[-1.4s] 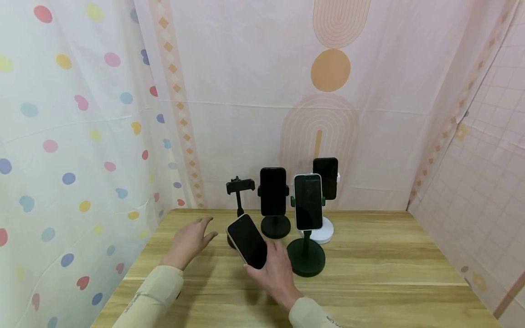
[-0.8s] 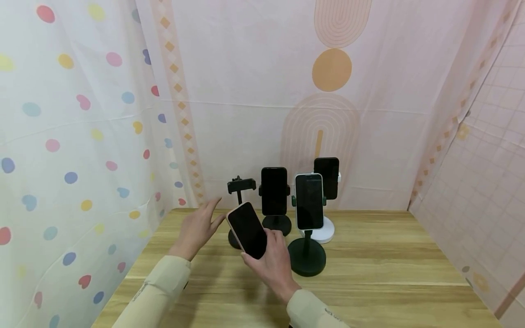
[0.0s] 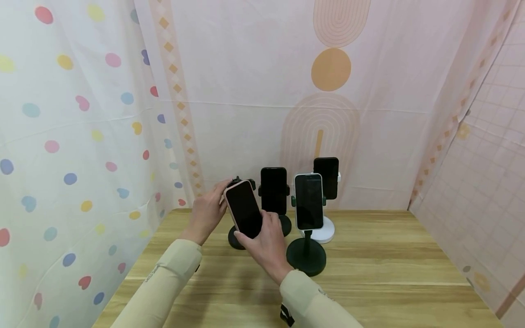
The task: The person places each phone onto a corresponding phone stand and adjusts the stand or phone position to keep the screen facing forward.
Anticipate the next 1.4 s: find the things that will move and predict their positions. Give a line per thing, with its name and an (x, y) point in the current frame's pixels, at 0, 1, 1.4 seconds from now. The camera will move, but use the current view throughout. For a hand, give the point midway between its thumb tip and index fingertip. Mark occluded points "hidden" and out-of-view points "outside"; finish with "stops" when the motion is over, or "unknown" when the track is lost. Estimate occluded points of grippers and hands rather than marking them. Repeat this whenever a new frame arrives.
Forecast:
smartphone with pink edge: (244, 209) (243, 190) (243, 189)
right hand: (236, 219) (233, 200) (233, 199)

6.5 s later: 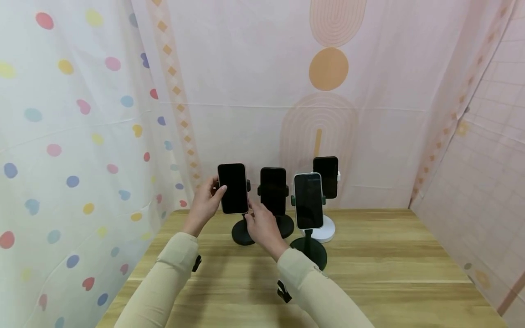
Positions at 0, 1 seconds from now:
left hand: (214, 180) (213, 202)
right hand: (235, 205) (239, 223)

